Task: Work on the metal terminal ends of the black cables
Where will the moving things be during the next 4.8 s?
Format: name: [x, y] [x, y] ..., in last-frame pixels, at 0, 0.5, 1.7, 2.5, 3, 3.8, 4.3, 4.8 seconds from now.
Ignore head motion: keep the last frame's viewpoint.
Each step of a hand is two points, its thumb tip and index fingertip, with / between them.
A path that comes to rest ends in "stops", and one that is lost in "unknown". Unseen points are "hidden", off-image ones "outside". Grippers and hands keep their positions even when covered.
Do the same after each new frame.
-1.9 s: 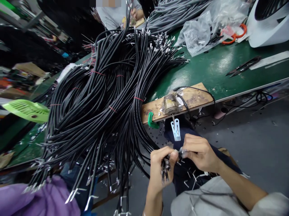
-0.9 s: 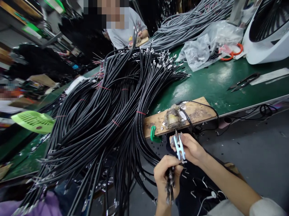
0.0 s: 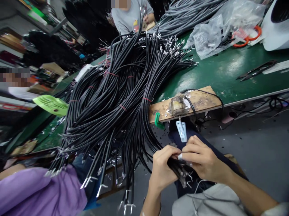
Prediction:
left hand: [181, 162]/[183, 157] [181, 165]/[183, 163] [181, 158]/[185, 156] [178, 152]/[177, 168] [182, 154]/[181, 161] [178, 150]/[180, 163] [183, 154]/[180, 169] [184, 156]/[184, 159]
right hand: [184, 161]/[179, 163] [187, 159]/[184, 163] [185, 150]/[188, 153] [184, 152]/[183, 151] [182, 146]/[186, 152] [186, 152]/[189, 152] [190, 158]/[189, 164] [183, 126]/[182, 134]

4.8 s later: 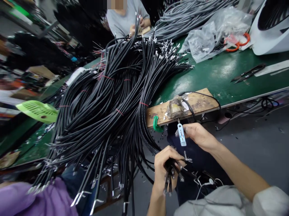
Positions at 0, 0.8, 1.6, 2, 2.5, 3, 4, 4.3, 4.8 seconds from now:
left hand: [185, 160]/[184, 164] [182, 154]/[184, 160] [182, 158]/[184, 159] [186, 158]/[190, 159] [188, 154]/[189, 156] [187, 151]/[189, 153] [183, 155]/[185, 161] [184, 154]/[186, 159] [189, 164]/[187, 165]
right hand: [181, 129]/[181, 137] [197, 130]/[190, 136] [187, 149]/[184, 155] [190, 153]/[192, 144] [193, 148]/[193, 157] [191, 145]/[191, 154] [191, 151]/[195, 145] [191, 148]/[191, 144] [190, 158]/[193, 168]

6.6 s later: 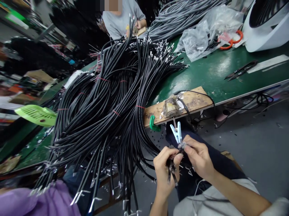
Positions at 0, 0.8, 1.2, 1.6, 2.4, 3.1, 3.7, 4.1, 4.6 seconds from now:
left hand: [180, 154]/[180, 158] [185, 155]/[181, 166] [185, 155]/[183, 158] [179, 152]/[176, 156] [184, 154]/[186, 155] [180, 153]/[184, 160] [179, 150]/[181, 155] [184, 149]/[184, 153] [181, 150]/[184, 156]
right hand: [183, 146]/[182, 152] [183, 144]/[183, 149] [184, 149]/[185, 153] [176, 124]/[173, 134] [186, 154]/[184, 153] [184, 144]/[183, 148] [189, 142]/[189, 149] [185, 140]/[189, 150] [187, 141]/[185, 149]

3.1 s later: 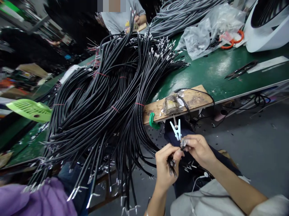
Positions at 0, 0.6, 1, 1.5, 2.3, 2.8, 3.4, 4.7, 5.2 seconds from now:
left hand: [180, 150]/[184, 157] [179, 148]/[180, 152] [183, 146]/[184, 151] [180, 147]/[183, 153] [182, 148]/[181, 150] [185, 158]/[182, 162] [179, 146]/[178, 150] [178, 161]/[177, 164] [182, 160]/[185, 161]
right hand: [184, 141]/[182, 146] [189, 139]/[189, 146] [185, 137]/[189, 147] [187, 139]/[185, 147] [183, 144]/[182, 142] [184, 149]/[190, 158] [177, 121]/[172, 130] [178, 156]/[178, 160] [180, 145]/[189, 157]

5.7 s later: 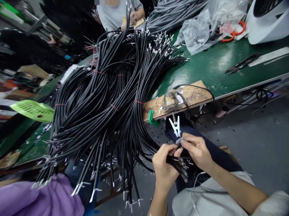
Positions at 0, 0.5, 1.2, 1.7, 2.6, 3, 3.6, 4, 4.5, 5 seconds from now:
left hand: [179, 149]/[179, 150] [176, 148]/[179, 158] [182, 150]/[182, 154] [179, 142]/[177, 145] [181, 152]/[185, 151] [178, 147]/[180, 150] [182, 147]/[184, 156] [178, 146]/[180, 160] [174, 145]/[178, 156] [176, 144]/[179, 154]
right hand: [180, 141]/[181, 149] [182, 140]/[179, 142] [184, 145]/[184, 148] [175, 117]/[172, 128] [183, 152]/[181, 151] [185, 141]/[183, 148] [180, 136]/[180, 134] [181, 142]/[182, 143] [184, 139]/[185, 142] [183, 141]/[184, 149]

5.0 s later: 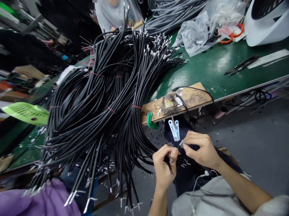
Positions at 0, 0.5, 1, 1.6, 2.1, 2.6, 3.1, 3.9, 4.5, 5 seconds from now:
bundle of black cables: [138, 131] [139, 131] [137, 130] [137, 130] [139, 131] [138, 132] [138, 134] [137, 132] [137, 132] [137, 137]
left hand: [175, 148]/[178, 157] [178, 155]/[180, 160] [178, 153]/[176, 155] [179, 149]/[180, 153] [182, 152]/[182, 152] [178, 150]/[182, 159] [184, 152]/[180, 162] [177, 147]/[172, 152] [181, 150]/[179, 153] [185, 154]/[180, 158]
right hand: [183, 145]/[183, 153] [184, 153]/[185, 161] [172, 123]/[174, 132] [189, 122]/[183, 128] [184, 143]/[187, 152] [182, 140]/[182, 149] [182, 143]/[183, 146] [172, 119]/[171, 130] [187, 122]/[182, 126] [178, 150]/[178, 156]

